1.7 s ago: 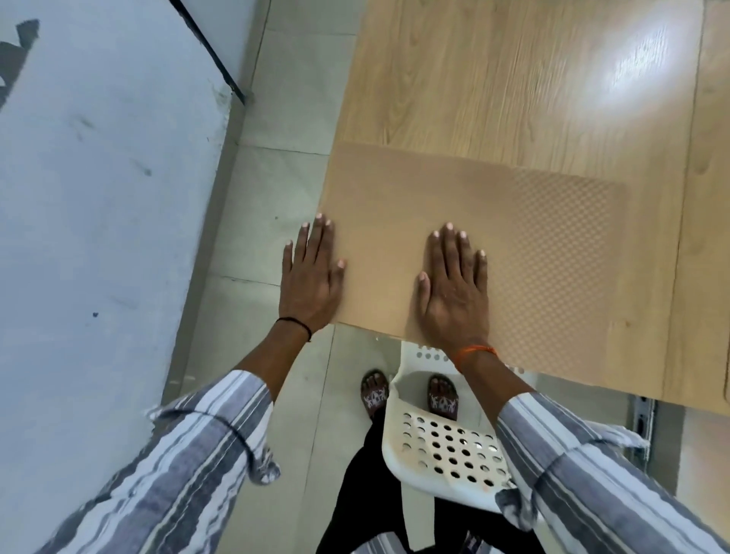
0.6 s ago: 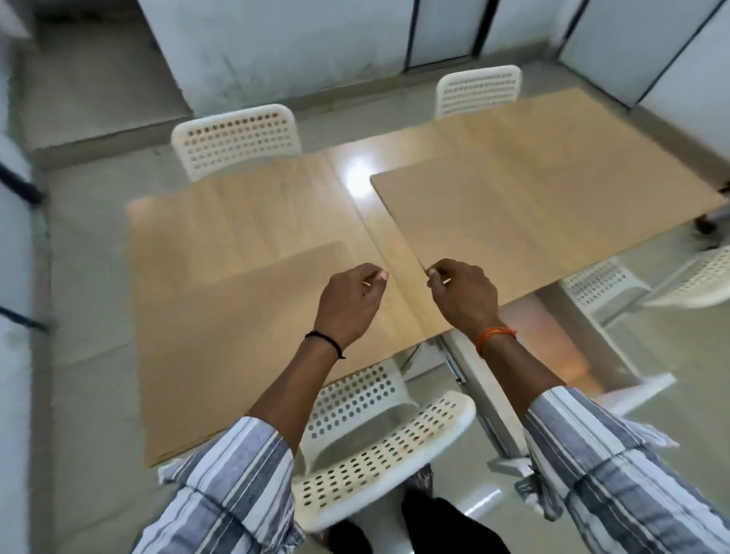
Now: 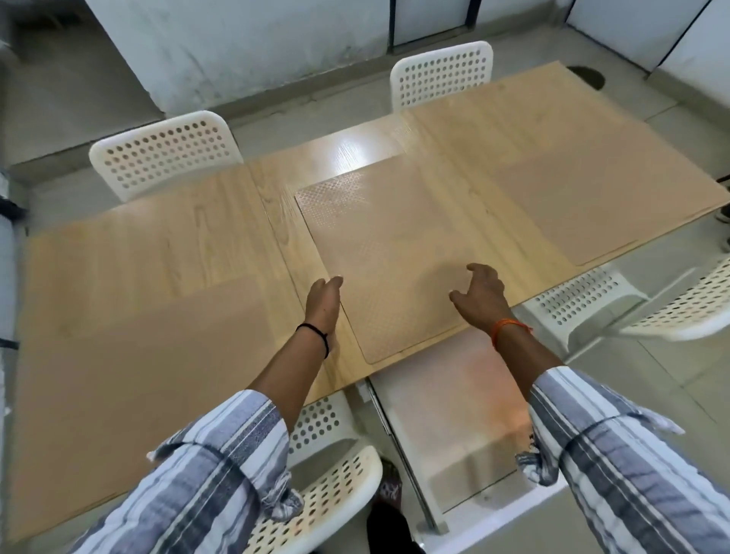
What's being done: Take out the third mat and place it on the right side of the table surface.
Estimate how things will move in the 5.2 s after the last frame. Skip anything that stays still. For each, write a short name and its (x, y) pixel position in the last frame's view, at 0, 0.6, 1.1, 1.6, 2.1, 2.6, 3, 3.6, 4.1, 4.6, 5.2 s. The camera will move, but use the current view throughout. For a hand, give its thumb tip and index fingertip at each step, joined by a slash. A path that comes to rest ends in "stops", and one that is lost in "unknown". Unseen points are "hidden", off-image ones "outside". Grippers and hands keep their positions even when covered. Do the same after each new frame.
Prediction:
tan textured placemat: (386, 254) (394, 252) (389, 251) (374, 263) (347, 291) (182, 342) outside outside outside outside (60, 197)
left hand: (339, 275)/(327, 279) (343, 283)/(344, 288) (342, 274)/(333, 278) (320, 269)/(315, 274) (283, 299)/(285, 281) (73, 348)/(78, 331) outside outside outside outside (72, 150)/(75, 151)
right hand: (452, 292)/(470, 267) (481, 286)/(492, 269) (474, 279)/(479, 272) (438, 274)/(446, 287) (414, 266)/(407, 265) (263, 291)/(260, 301) outside outside outside (12, 199)/(34, 196) (90, 250)/(109, 248)

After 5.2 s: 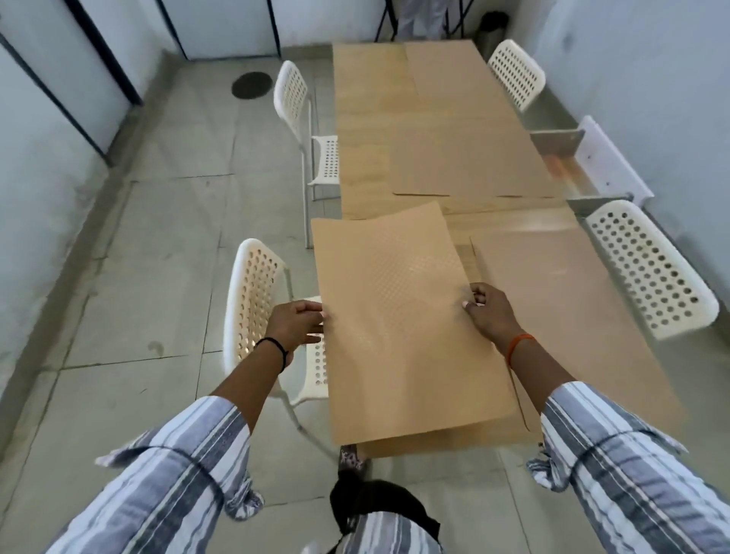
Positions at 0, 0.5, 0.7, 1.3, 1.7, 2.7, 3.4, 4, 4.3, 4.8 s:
tan textured placemat: (401, 322) (407, 313) (415, 313) (407, 299) (411, 310) (415, 323) (416, 323) (416, 322) (419, 323) (421, 327)
left hand: (321, 320)/(325, 314) (345, 312)/(342, 310) (352, 313)/(350, 315) (354, 295)/(377, 270) (352, 300)/(385, 276) (349, 316)/(399, 290) (355, 306)/(406, 284) (364, 302)/(400, 284) (394, 287)/(425, 277) (389, 289)/(454, 262)
right hand: (466, 306)/(463, 296) (463, 316)/(479, 297) (432, 321)/(460, 297) (378, 334)/(426, 338) (370, 348)/(418, 361) (370, 374)/(422, 380) (372, 368)/(425, 374) (373, 367)/(426, 374) (375, 372)/(423, 374) (430, 301)/(459, 293)

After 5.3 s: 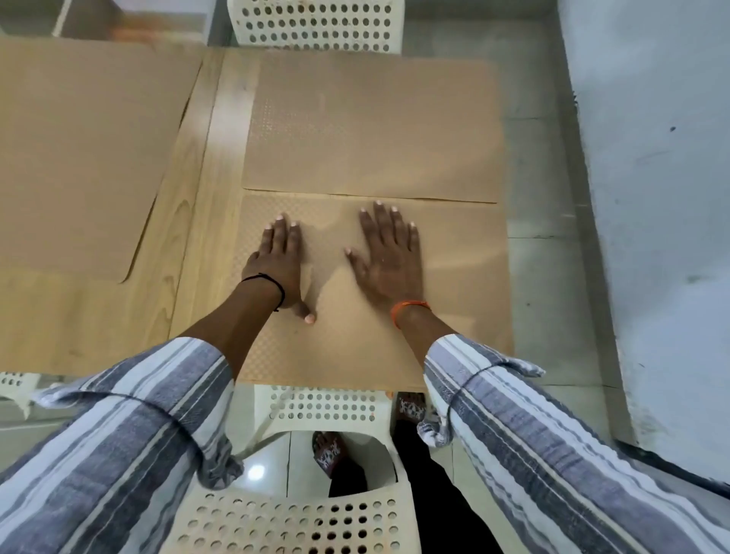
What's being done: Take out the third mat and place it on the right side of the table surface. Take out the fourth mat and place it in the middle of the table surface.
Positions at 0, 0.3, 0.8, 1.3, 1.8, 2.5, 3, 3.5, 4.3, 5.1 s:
left hand: (309, 322)/(289, 220) (310, 323)/(287, 221) (307, 322)/(286, 221) (355, 249)/(355, 216) (254, 298)/(242, 264) (244, 314)/(240, 279) (259, 317)/(246, 282) (327, 318)/(315, 279) (111, 370)/(137, 358) outside
right hand: (353, 251)/(367, 216) (458, 254)/(490, 225) (378, 271)/(396, 236) (392, 274)/(403, 236) (390, 276)/(401, 239) (310, 341)/(325, 300) (427, 335)/(456, 299) (433, 320)/(458, 281) (273, 339)/(253, 337) outside

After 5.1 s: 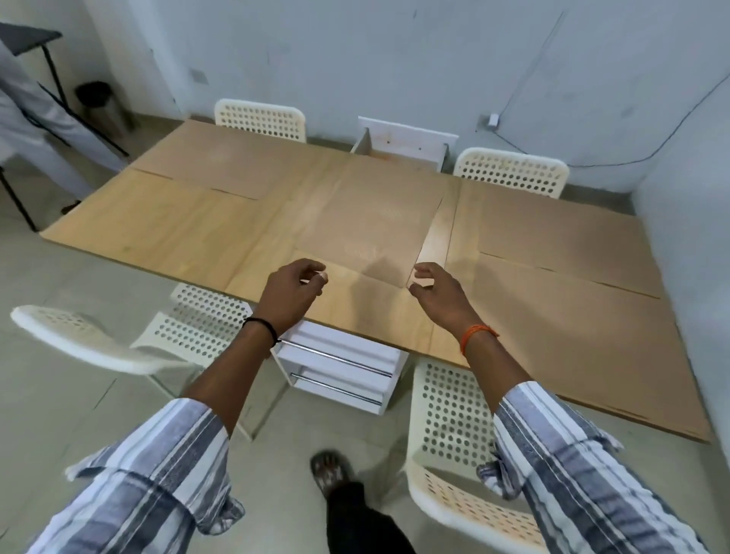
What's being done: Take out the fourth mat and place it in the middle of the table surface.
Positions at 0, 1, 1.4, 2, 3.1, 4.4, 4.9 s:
tan textured placemat: (376, 217) (372, 219) (372, 221) (375, 229) (229, 212) (156, 231) (158, 224)
left hand: (322, 274)/(324, 271) (321, 206)/(316, 209) (324, 208)/(314, 207) (324, 207)/(322, 207) (152, 212)/(138, 204) (118, 272)/(121, 274) (122, 229)/(123, 209)
right hand: (412, 284)/(414, 267) (406, 236)/(420, 234) (408, 239)/(411, 241) (419, 249)/(417, 239) (288, 207)/(272, 197) (162, 222)/(158, 205) (156, 240)/(183, 217)

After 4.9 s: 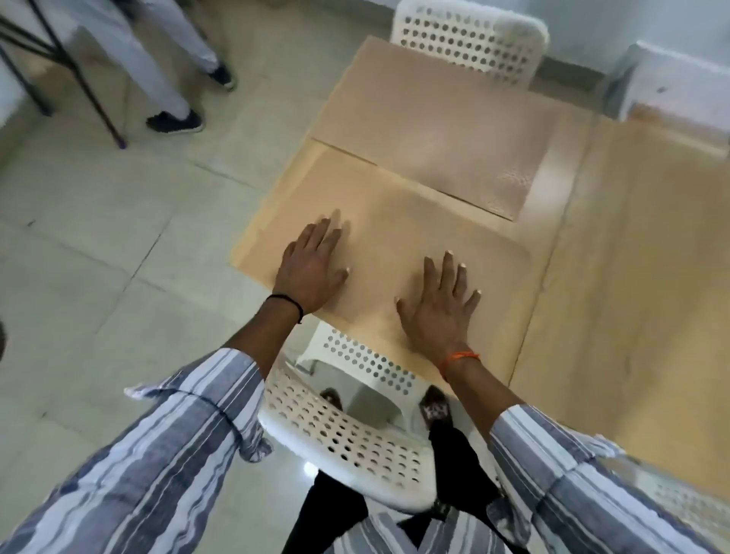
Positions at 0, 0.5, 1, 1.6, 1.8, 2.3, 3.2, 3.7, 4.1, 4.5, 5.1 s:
tan textured placemat: (382, 257) (379, 250) (377, 249) (376, 248) (375, 247) (375, 247) (370, 243) stops
left hand: (344, 271)/(336, 233) (343, 269)/(338, 227) (339, 271)/(338, 224) (335, 265)/(335, 219) (335, 265)/(335, 219) (335, 265)/(336, 217) (356, 223)/(363, 182) (372, 228)/(386, 170) (372, 228)/(386, 170) (369, 229)/(383, 170) (295, 191)/(300, 163)
right hand: (401, 298)/(431, 259) (403, 294)/(440, 257) (402, 292)/(439, 254) (397, 286)/(436, 251) (396, 287)/(435, 251) (397, 285)/(437, 249) (411, 255)/(434, 244) (385, 209)/(406, 183) (458, 231)/(496, 219) (405, 226)/(442, 207) (381, 222)/(397, 195)

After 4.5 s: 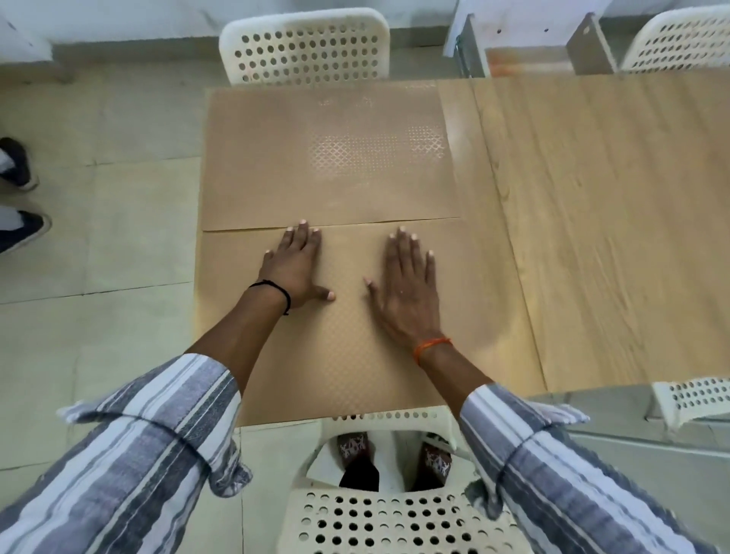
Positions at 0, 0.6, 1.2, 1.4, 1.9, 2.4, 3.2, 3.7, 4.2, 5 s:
left hand: (332, 296)/(314, 226) (229, 297)/(219, 263) (251, 338)/(237, 301) (250, 337)/(239, 301) (246, 339)/(241, 302) (364, 344)/(357, 305) (353, 339)/(357, 305) (351, 339)/(356, 309) (258, 353)/(249, 317) (332, 524)/(335, 458)
right hand: (371, 278)/(396, 239) (341, 284)/(343, 247) (341, 285)/(344, 247) (322, 307)/(339, 268) (415, 350)/(440, 309) (424, 350)/(446, 310) (398, 285)/(423, 249) (401, 338)/(423, 298) (377, 326)/(390, 289) (581, 520)/(537, 459)

